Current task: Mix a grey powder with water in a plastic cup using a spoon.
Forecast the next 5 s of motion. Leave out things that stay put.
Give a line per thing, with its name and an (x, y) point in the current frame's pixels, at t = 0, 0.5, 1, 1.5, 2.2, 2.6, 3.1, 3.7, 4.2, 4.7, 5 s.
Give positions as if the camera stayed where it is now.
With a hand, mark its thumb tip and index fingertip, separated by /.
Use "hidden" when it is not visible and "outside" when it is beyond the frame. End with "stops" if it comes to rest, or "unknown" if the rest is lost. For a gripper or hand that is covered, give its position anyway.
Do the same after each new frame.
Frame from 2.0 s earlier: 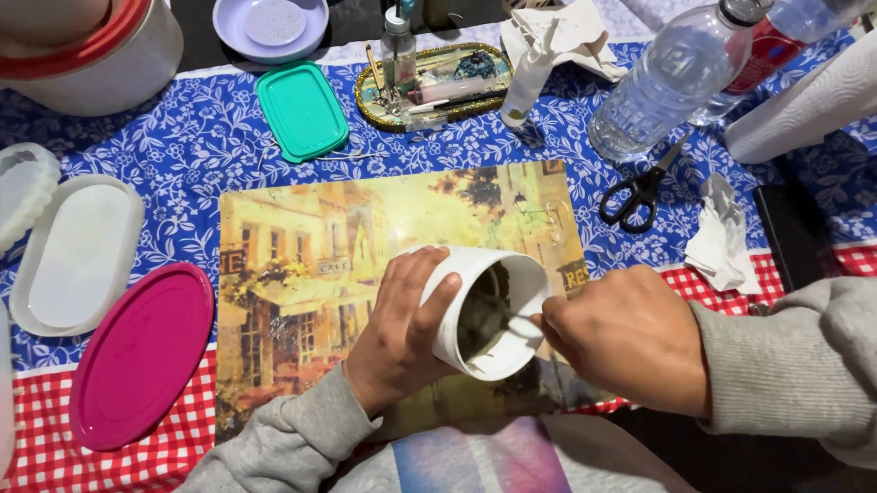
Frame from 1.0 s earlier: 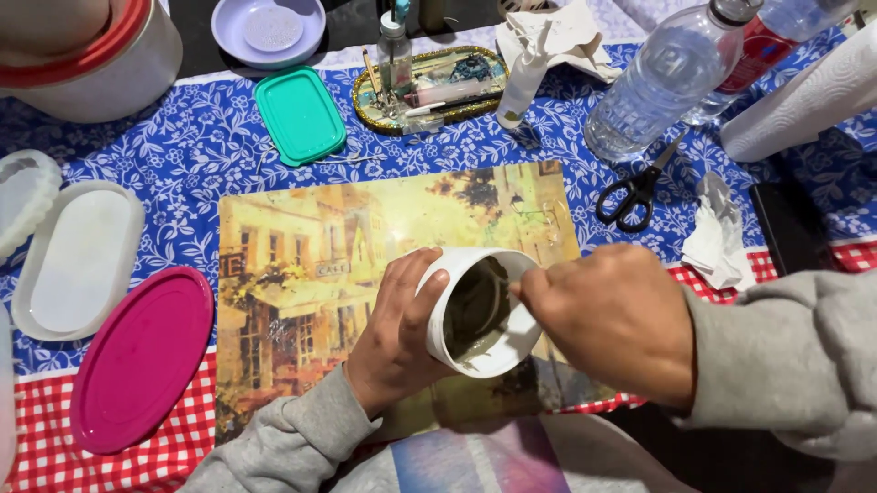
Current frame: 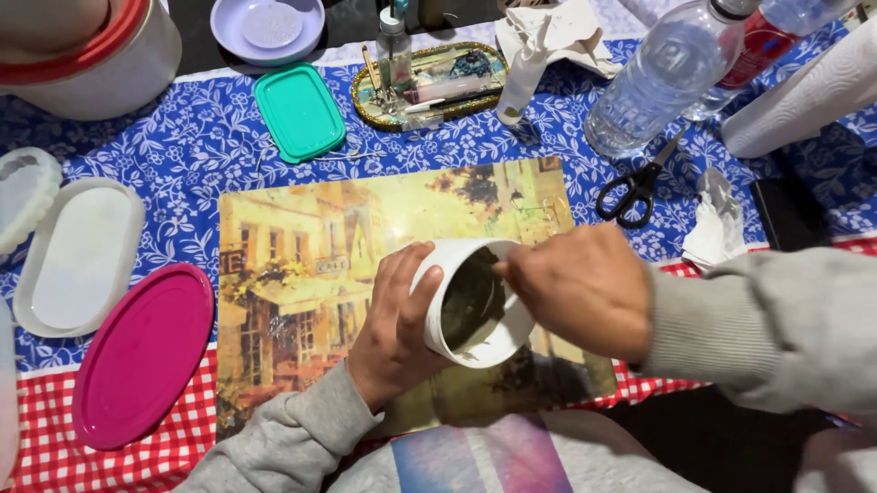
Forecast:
white plastic cup: (473, 301) (471, 303) (458, 287) (456, 300) (466, 299) (479, 304) (477, 305) (472, 302) (480, 311) stops
metal spoon: (496, 271) (480, 303) (461, 267) hidden hidden (497, 299) (492, 314) (474, 329) (510, 285) (494, 326) (512, 305)
left hand: (483, 339)/(434, 272) (479, 337)/(433, 276) (469, 303)/(411, 271) (464, 311)/(421, 272) (482, 350)/(452, 263) (490, 355)/(451, 274) (482, 342)/(451, 277) (478, 333)/(440, 271) (485, 346)/(445, 277) (493, 352)/(456, 285) (493, 353)/(448, 279)
right hand: (507, 276)/(536, 278) (495, 308)/(511, 301) (476, 267)/(488, 295) (494, 304)/(499, 288) (516, 291)/(529, 287) (510, 297)/(534, 316) (507, 326)/(520, 319) (502, 327)/(523, 319) (547, 297)/(561, 291) (503, 321)/(530, 350) (543, 313)/(570, 341)

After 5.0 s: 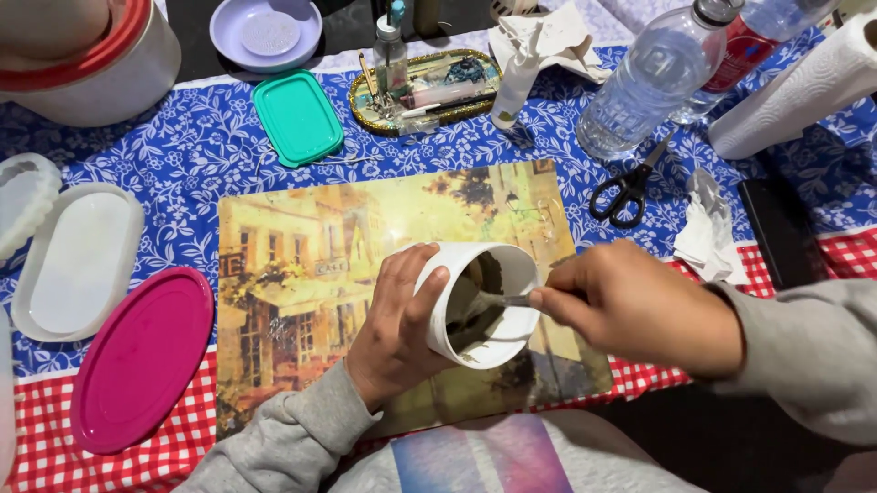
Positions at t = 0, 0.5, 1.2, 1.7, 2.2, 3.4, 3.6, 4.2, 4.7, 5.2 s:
metal spoon: (507, 300) (504, 325) (520, 263) (496, 295) (492, 282) (487, 319) (491, 303) (508, 310) (510, 284) (507, 282)
left hand: (489, 347)/(444, 273) (487, 341)/(442, 274) (486, 335)/(441, 274) (479, 351)/(431, 264) (468, 346)/(424, 254) (482, 339)/(449, 280) (481, 331)/(440, 274) (488, 350)/(444, 266) (479, 342)/(435, 259) (483, 338)/(439, 268)
right hand: (537, 307)/(564, 334) (545, 340)/(564, 333) (536, 272)/(559, 278) (535, 315)/(538, 302) (532, 314)/(535, 304) (498, 315)/(526, 337) (507, 302)/(534, 331) (543, 321)/(550, 318) (529, 296)/(550, 296) (526, 286)/(550, 289)

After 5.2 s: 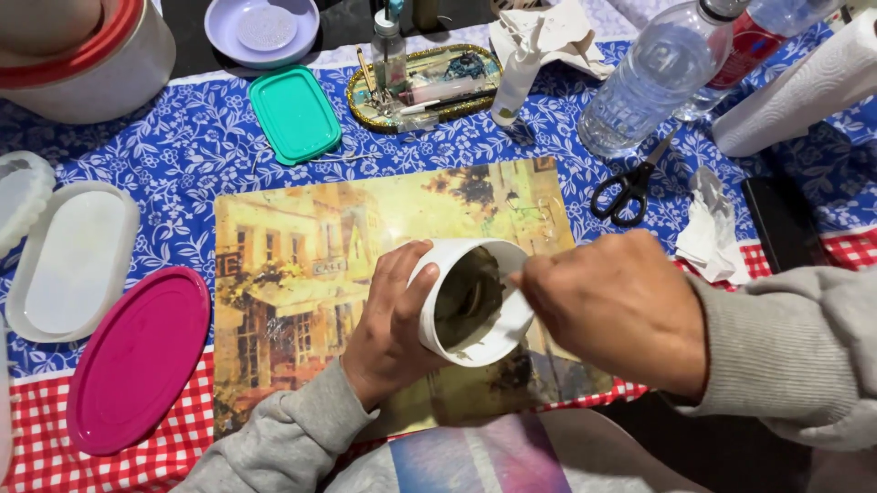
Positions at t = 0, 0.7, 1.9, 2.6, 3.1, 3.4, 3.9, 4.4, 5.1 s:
white plastic cup: (470, 300) (469, 300) (478, 305) (468, 305) (465, 302) (463, 302) (458, 300) (447, 293) (459, 302)
metal spoon: (503, 282) (497, 272) (488, 303) (489, 316) (505, 286) (480, 308) (503, 321) (498, 319) (491, 315)
left hand: (479, 339)/(434, 270) (481, 344)/(435, 269) (487, 346)/(449, 277) (473, 341)/(431, 279) (467, 331)/(430, 283) (470, 337)/(437, 288) (463, 333)/(410, 271) (447, 305)/(406, 268) (449, 323)/(421, 276)
right hand: (522, 287)/(547, 289) (505, 282)/(535, 285) (498, 301)/(528, 329) (516, 317)/(554, 324) (540, 301)/(555, 295) (500, 309)/(518, 333) (523, 325)/(546, 330) (492, 318)/(505, 306) (557, 334)/(545, 304)

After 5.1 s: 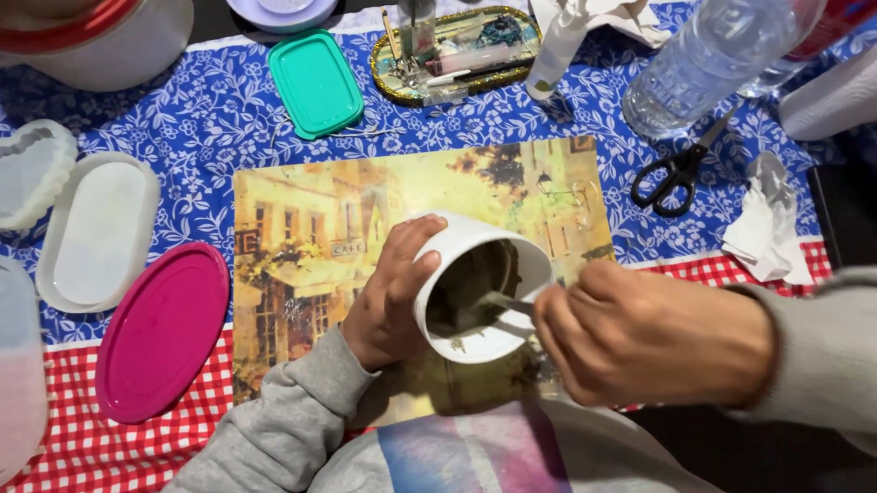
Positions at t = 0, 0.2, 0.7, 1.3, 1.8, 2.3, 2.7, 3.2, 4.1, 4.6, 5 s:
white plastic cup: (478, 288) (470, 287) (472, 290) (472, 286) (473, 290) (495, 296) (493, 290) (480, 285) (486, 281) (480, 283) (491, 292)
metal spoon: (510, 303) (505, 300) (493, 294) (480, 288) (483, 290) (487, 292) (489, 294) (507, 257) (499, 287) (479, 316) (510, 316)
left hand: (468, 307)/(438, 261) (472, 312)/(442, 267) (472, 314)/(437, 265) (461, 296)/(432, 263) (472, 311)/(437, 265) (486, 323)/(481, 290) (493, 317)/(459, 266) (479, 336)/(456, 250) (481, 336)/(458, 246) (486, 299)/(432, 255) (487, 309)/(449, 267)
right hand: (579, 325)/(568, 294) (526, 290)/(544, 289) (497, 310)/(523, 306) (487, 291)/(516, 294) (541, 321)/(561, 307) (569, 322)/(574, 309) (503, 298)/(524, 331) (544, 266)/(571, 263) (518, 293)/(540, 296) (495, 309)/(514, 297) (549, 326)/(572, 317)

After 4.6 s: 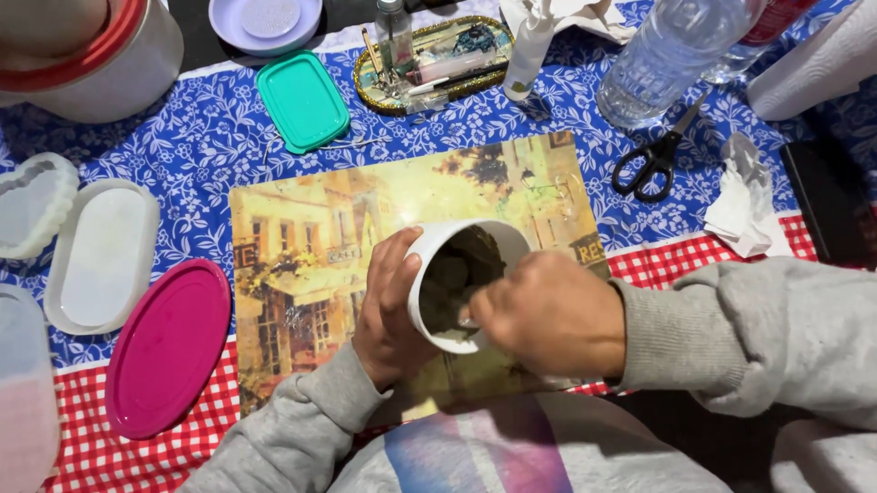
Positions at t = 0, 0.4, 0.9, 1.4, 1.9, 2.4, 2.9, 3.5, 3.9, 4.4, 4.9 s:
metal spoon: (466, 316) (496, 314) (484, 295) (474, 276) (457, 271) (495, 297) (495, 287) (495, 273) (505, 260) (495, 320) (510, 272)
left hand: (472, 299)/(413, 257) (474, 309)/(429, 268) (475, 307)/(420, 258) (480, 304)/(417, 270) (478, 302)/(405, 261) (479, 324)/(415, 258) (480, 349)/(445, 251) (480, 334)/(442, 272) (474, 322)/(428, 262) stops
right hand: (480, 309)/(499, 296) (533, 322)/(555, 312) (529, 285)/(547, 282) (485, 272)/(505, 307) (469, 263)/(483, 292) (531, 294)/(556, 283) (531, 292)/(550, 282) (499, 273)/(528, 281) (518, 274)/(552, 273) (532, 323)/(536, 312) (546, 279)/(562, 277)

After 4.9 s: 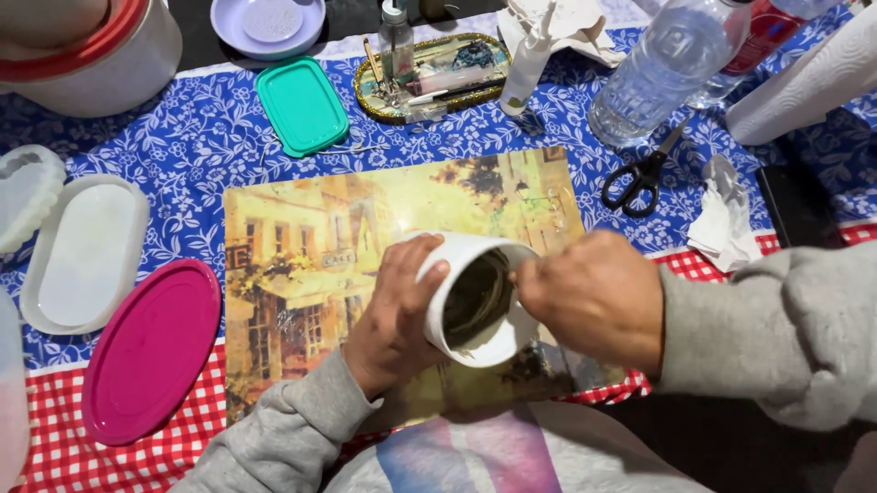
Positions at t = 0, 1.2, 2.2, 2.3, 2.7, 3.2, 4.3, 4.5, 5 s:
white plastic cup: (477, 299) (440, 283) (444, 284) stops
metal spoon: (511, 278) (484, 264) (491, 260) (484, 257) (483, 255) (486, 257) (485, 253) stops
clear open water bottle: (667, 70) (667, 70) (699, 67) (690, 91) (627, 252) (601, 281) (569, 278) (567, 279) (584, 245)
left hand: (479, 329)/(443, 264) (466, 343)/(385, 250) (470, 346)/(377, 256) (465, 335)/(371, 260) (460, 326)/(376, 256) (464, 332)/(370, 265) (475, 334)/(373, 254) stops
right hand: (545, 285)/(562, 283) (819, 130)/(852, 102) (695, 98)/(800, 18) unknown

